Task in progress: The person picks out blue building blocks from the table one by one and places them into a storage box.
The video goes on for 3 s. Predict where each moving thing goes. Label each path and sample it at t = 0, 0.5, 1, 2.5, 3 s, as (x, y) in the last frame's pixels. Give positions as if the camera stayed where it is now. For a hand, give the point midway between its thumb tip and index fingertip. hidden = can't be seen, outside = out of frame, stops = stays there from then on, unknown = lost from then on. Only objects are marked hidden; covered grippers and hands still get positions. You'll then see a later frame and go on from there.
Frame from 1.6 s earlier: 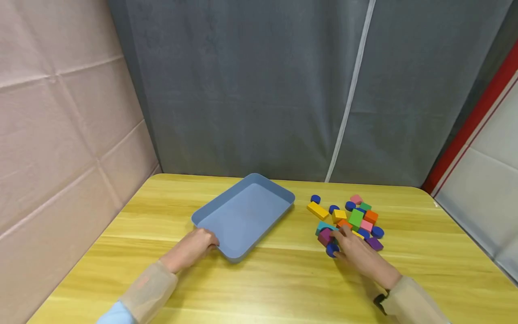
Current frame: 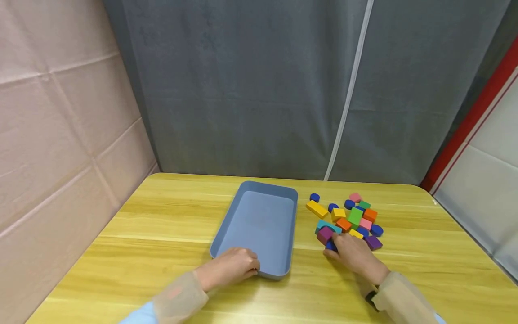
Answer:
blue round block: (330, 246) (331, 246) (334, 245) (291, 211) (281, 200)
left hand: (256, 275) (263, 278) (248, 242) (226, 234) (225, 234)
right hand: (331, 254) (331, 255) (333, 250) (287, 212) (276, 202)

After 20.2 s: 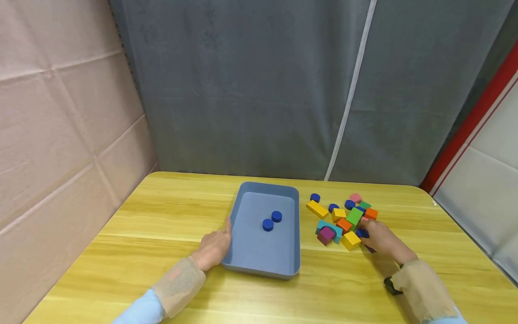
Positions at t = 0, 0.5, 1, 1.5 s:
blue round block: (363, 233) (364, 230) (361, 222) (345, 214)
right hand: (361, 237) (363, 233) (358, 224) (343, 214)

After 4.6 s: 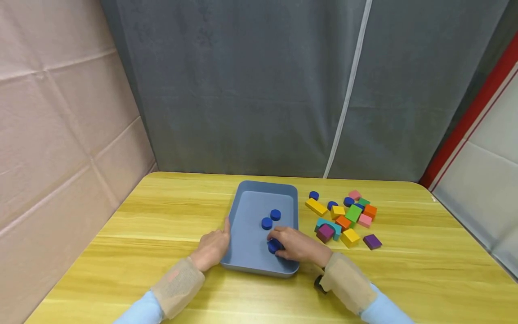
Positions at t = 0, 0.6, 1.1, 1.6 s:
right hand: (271, 251) (270, 248) (274, 240) (288, 221)

